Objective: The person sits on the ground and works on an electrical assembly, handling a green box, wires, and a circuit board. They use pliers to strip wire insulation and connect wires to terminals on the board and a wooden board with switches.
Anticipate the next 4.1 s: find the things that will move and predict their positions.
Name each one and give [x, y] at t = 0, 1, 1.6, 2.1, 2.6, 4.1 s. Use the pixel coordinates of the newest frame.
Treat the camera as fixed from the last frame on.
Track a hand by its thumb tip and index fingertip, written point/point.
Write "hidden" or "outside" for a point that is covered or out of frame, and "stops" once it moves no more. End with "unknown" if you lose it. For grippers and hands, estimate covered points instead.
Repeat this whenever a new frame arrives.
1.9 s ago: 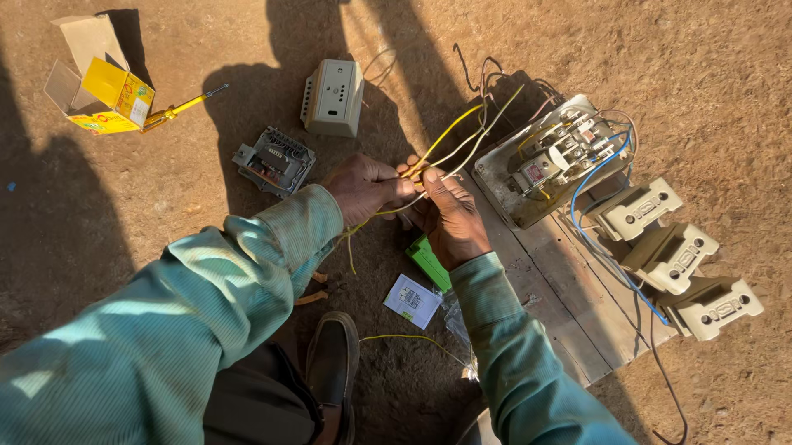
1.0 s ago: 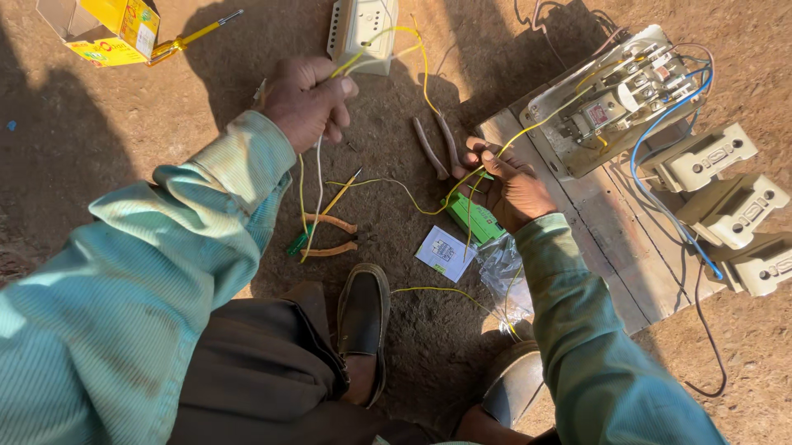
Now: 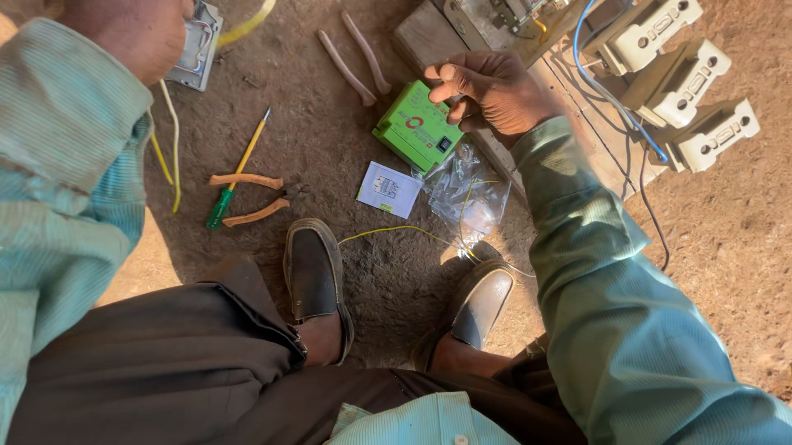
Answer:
bunch of yellow and white wires: [386, 47] [455, 32] outside outside outside [663, 57]
thin yellow wire: [421, 230] [434, 245] [445, 130] outside stops
right hand: [445, 70]/[434, 75] [442, 258]/[459, 229] [436, 46]/[421, 72] outside outside [628, 43]/[571, 24]

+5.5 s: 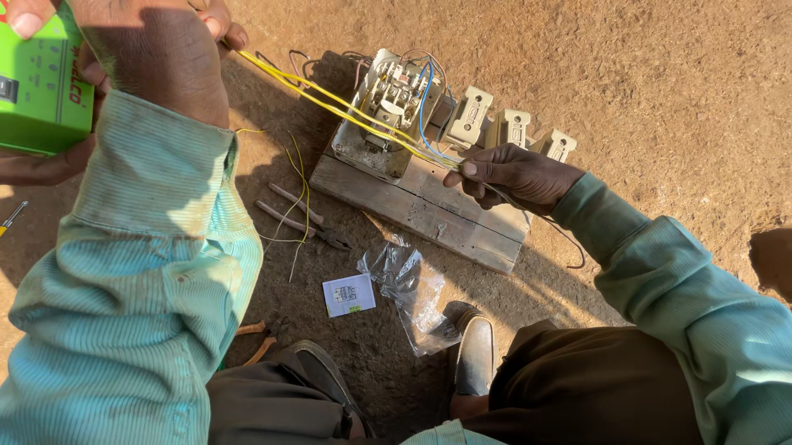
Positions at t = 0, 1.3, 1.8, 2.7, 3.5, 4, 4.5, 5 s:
bunch of yellow and white wires: [353, 114] [369, 153] [462, 105] [474, 115] [466, 113] [469, 116] [478, 145] [491, 185]
left hand: outside/[196, 1] [297, 15]/[311, 42] [420, 192]/[415, 191] [450, 152]/[455, 159] [434, 179]/[445, 185] [436, 186]/[446, 192] [428, 204]/[438, 205] [438, 202]/[450, 202]
right hand: [451, 162]/[450, 188] [464, 183]/[462, 185] [483, 16]/[479, 6] [429, 13]/outside [421, 35]/[417, 31] [421, 30]/[436, 30] [438, 41]/[454, 33] [444, 68]/outside

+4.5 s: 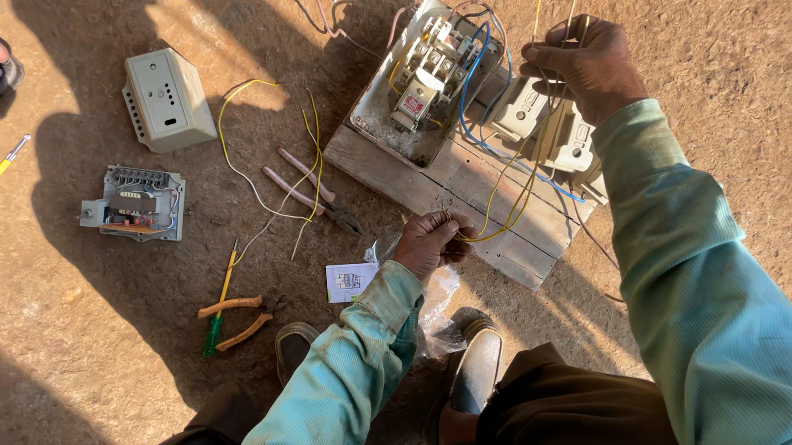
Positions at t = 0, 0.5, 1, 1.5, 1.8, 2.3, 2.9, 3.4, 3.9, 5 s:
bunch of yellow and white wires: [532, 167] [538, 217] [476, 259] [401, 325] [412, 275] [405, 278] [443, 299] [433, 301] [448, 296] [430, 298]
left hand: [458, 218]/[470, 221] [469, 225]/[484, 227] [494, 239]/[492, 243] [451, 322]/[436, 320] [429, 304]/[407, 285] [439, 287]/[416, 282] [461, 320]/[439, 308] [459, 310]/[439, 304] [476, 306]/[457, 296] [456, 293]/[428, 292]
right hand: [507, 29]/[531, 20] [508, 76]/outside [532, 268]/[503, 209] [496, 331]/[487, 311] [482, 288]/[462, 281] [538, 281]/[537, 220] [516, 297]/[498, 283] [476, 346]/[460, 304] [516, 287]/[491, 280] [492, 311]/[490, 290]

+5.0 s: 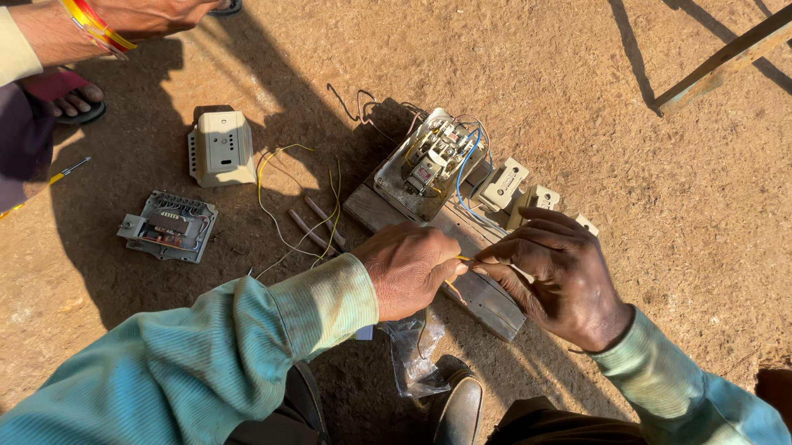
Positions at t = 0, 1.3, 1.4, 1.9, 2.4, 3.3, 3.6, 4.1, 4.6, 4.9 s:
bunch of yellow and white wires: [445, 272] [425, 251] [425, 253] [444, 234] [463, 227] [480, 212] [466, 193] [478, 198] [517, 196] [554, 193]
green plastic switch box: outside outside outside outside outside outside outside [344, 13] [405, 249] [432, 260]
left hand: [464, 271]/[441, 277] [449, 225]/[446, 236] [446, 224]/[441, 236] [453, 173]/[464, 195] [467, 199]/[474, 192] outside outside [351, 73]/outside [407, 265]/[393, 222] [441, 271]/[425, 229]
right hand: [490, 274]/[489, 261] [478, 277]/[472, 265] [479, 269]/[473, 263] [441, 261]/[419, 253] [467, 241]/[435, 261] [479, 204]/[454, 228] [467, 190]/[443, 213] [478, 188]/[459, 207] [522, 181]/[495, 192] [568, 175]/[539, 188]

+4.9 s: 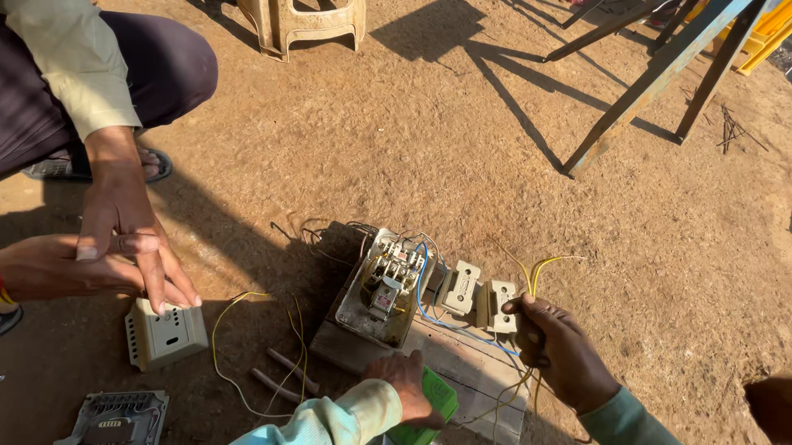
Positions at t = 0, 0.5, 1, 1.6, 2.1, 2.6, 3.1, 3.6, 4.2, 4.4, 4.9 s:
bunch of yellow and white wires: [530, 328] outside outside outside outside outside outside stops
green plastic switch box: [427, 405] [450, 404] [445, 407] [464, 400] [464, 400] [464, 400] [464, 400] [480, 385] [499, 423] [504, 420] [505, 420]
left hand: [441, 418]/[411, 366] [472, 396]/[445, 355] [496, 439]/[479, 444] outside outside outside outside outside outside outside outside
right hand: [534, 301]/[512, 318] outside outside outside outside outside/[471, 411] [504, 397]/[467, 367] [481, 422]/[489, 355] outside/[495, 392] [518, 441]/[501, 395] outside/[507, 399]

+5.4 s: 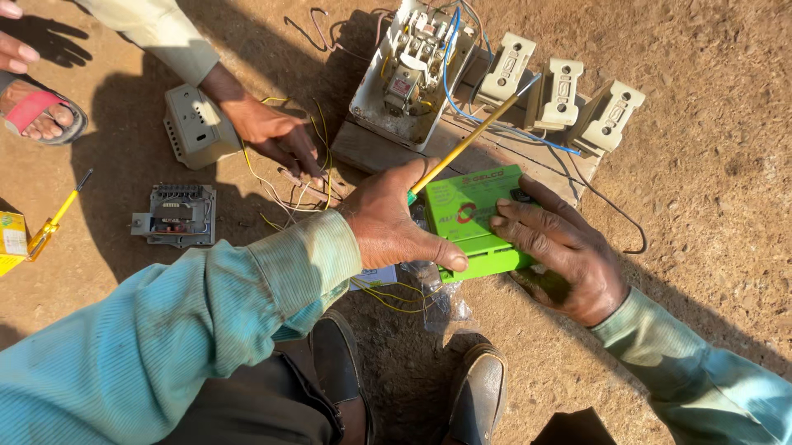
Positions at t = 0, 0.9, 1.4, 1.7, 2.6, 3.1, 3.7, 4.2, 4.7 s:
green plastic switch box: [480, 222] [579, 58] [531, 180] [517, 185] [470, 188] [470, 178] stops
yellow screwdriver with green handle: [468, 142] outside [577, 127] [564, 137] [489, 167] [472, 153] [479, 144] [479, 144] [473, 148]
left hand: [451, 264]/[433, 178] [550, 159]/outside [505, 239]/[483, 175] [485, 234]/[457, 187] [447, 219]/[446, 165] [438, 211]/[464, 136] [441, 211]/[462, 137] stops
right hand: [508, 278]/[500, 224] [742, 88]/[622, 27] [609, 194]/[560, 144] [579, 198]/[531, 152] [505, 213]/[505, 197] [481, 210]/[495, 203] [482, 207]/[490, 207] [481, 210]/[489, 212] [476, 211]/[489, 201]

